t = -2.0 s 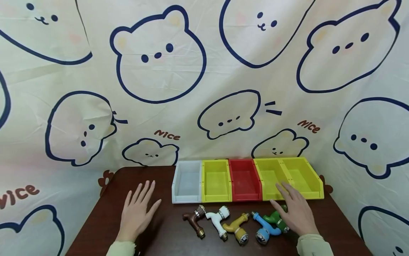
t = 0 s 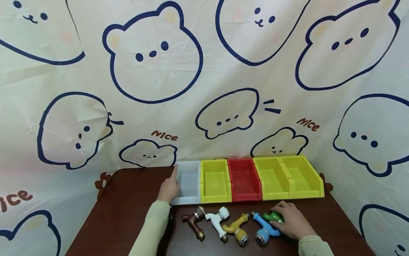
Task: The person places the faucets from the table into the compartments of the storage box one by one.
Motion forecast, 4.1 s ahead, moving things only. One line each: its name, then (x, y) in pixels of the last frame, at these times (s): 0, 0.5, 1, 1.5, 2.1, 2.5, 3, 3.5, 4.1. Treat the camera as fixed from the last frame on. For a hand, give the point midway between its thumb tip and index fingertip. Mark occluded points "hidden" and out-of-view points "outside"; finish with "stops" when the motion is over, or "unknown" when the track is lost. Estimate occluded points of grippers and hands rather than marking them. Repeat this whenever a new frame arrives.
green faucet: (275, 217) (278, 211) (284, 183) (291, 165) (294, 163) (295, 166) (295, 171) (296, 174) (296, 179)
right hand: (265, 218) (268, 209) (276, 182) (284, 165) (289, 164) (290, 167) (290, 171) (289, 175) (289, 178)

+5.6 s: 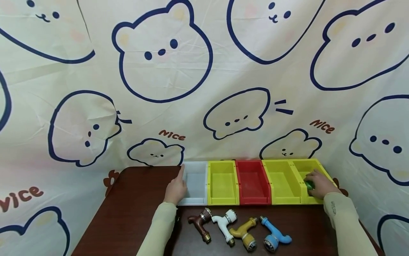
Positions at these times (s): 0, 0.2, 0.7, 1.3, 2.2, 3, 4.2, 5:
right hand: (302, 186) (303, 186) (303, 187) (303, 187) (302, 187) (301, 184) (267, 214) (258, 237)

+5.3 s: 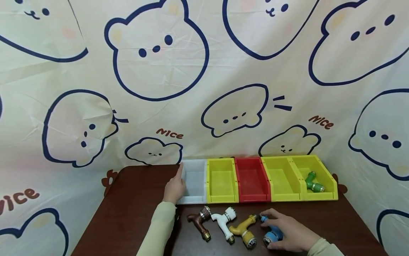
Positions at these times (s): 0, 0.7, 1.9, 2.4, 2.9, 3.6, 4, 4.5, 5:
blue faucet: (274, 232) (274, 231) (276, 205) (282, 183) (285, 176) (285, 167) (282, 169) (279, 172) (277, 173)
right hand: (258, 237) (259, 235) (262, 207) (269, 186) (272, 177) (273, 168) (270, 170) (268, 172) (267, 174)

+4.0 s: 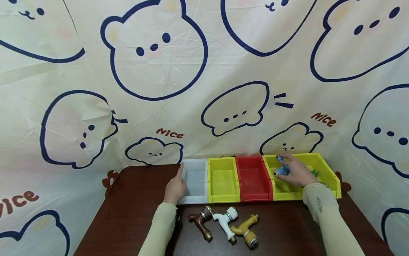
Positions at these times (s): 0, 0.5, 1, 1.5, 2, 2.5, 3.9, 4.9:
blue faucet: (284, 168) (281, 170) (279, 172) (278, 173) stops

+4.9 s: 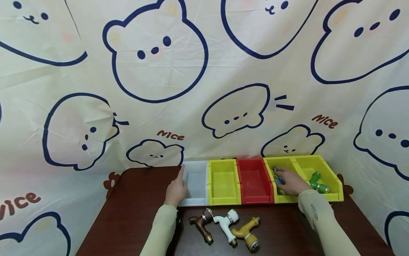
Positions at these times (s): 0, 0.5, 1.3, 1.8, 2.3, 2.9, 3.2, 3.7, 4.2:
yellow faucet: (247, 232) (247, 232) (247, 232) (246, 233) (246, 235) (246, 235) (246, 228) (247, 204) (249, 184)
right hand: (269, 177) (265, 173) (243, 203) (235, 234) (238, 242) (238, 242) (237, 234) (237, 209) (240, 187)

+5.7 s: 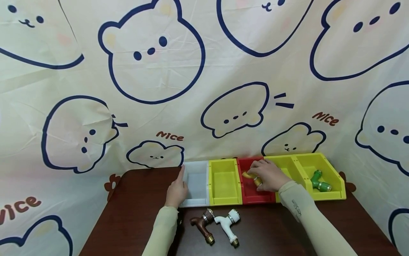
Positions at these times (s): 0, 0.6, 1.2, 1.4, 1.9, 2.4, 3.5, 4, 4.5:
yellow faucet: (254, 178) (254, 181) (253, 184) (253, 185) (253, 185) (253, 185) (252, 185) stops

